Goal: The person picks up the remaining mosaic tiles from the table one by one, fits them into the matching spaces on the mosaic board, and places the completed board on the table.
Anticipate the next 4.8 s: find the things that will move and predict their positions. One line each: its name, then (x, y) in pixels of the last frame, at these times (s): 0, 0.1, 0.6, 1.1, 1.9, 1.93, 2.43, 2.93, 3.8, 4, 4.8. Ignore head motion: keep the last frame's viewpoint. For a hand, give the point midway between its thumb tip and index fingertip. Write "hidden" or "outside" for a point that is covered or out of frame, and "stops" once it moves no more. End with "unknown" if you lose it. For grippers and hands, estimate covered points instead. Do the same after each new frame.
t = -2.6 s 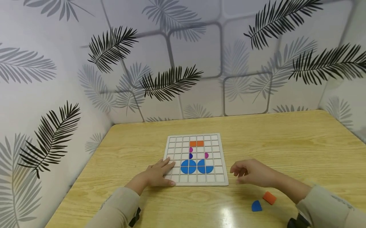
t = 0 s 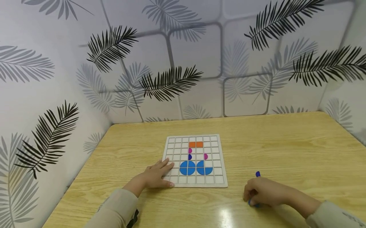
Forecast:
light blue quarter-circle tile: (254, 204) (252, 201) (245, 195) (235, 181) (225, 170) (224, 170) (216, 164) (210, 163) stops
right hand: (243, 196) (242, 193) (236, 185) (227, 172) (217, 162) (217, 161) (210, 157) (207, 155) (204, 156) stops

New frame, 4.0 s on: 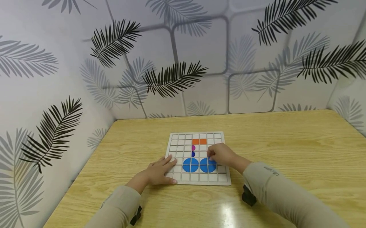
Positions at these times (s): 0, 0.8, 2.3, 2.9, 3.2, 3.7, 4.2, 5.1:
dark blue semicircle tile: (263, 174) (263, 174) (263, 174) (263, 174) (263, 174) (263, 175) (262, 176) (251, 173)
right hand: (208, 154) (208, 156) (237, 158) (249, 165) (255, 168) (256, 169) (257, 171) (247, 167)

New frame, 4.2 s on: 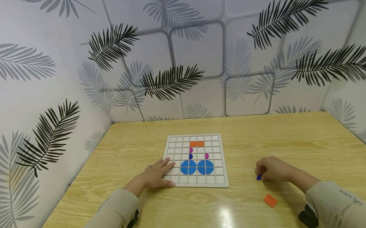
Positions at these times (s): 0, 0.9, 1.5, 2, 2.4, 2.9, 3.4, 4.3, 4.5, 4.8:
dark blue semicircle tile: (259, 177) (248, 174) (235, 168) (223, 161) (218, 157) (211, 151) (209, 148) stops
right hand: (254, 173) (244, 169) (232, 163) (221, 157) (216, 152) (209, 148) (207, 144) stops

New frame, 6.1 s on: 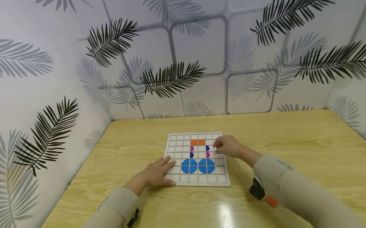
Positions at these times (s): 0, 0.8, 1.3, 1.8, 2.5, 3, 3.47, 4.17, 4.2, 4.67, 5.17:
orange square tile: (272, 201) (272, 201) (272, 201) (272, 201) (269, 200) (266, 198) (254, 187) (234, 168) (233, 166) (223, 154) (217, 144)
right hand: (213, 146) (233, 162) (249, 174) (260, 187) (264, 195) (259, 189) (249, 179) (232, 161) (231, 160) (223, 148) (217, 141)

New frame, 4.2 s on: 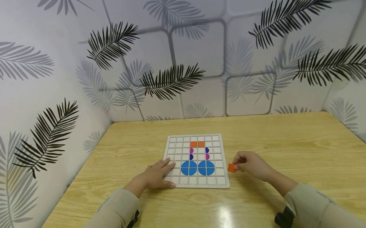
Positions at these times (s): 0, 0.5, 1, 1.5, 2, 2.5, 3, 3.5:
orange square tile: (232, 168) (223, 156) (216, 146) (212, 142) (209, 143) stops
right hand: (231, 161) (222, 150) (216, 143) (212, 139) (209, 139) (208, 140) (209, 141) (216, 140)

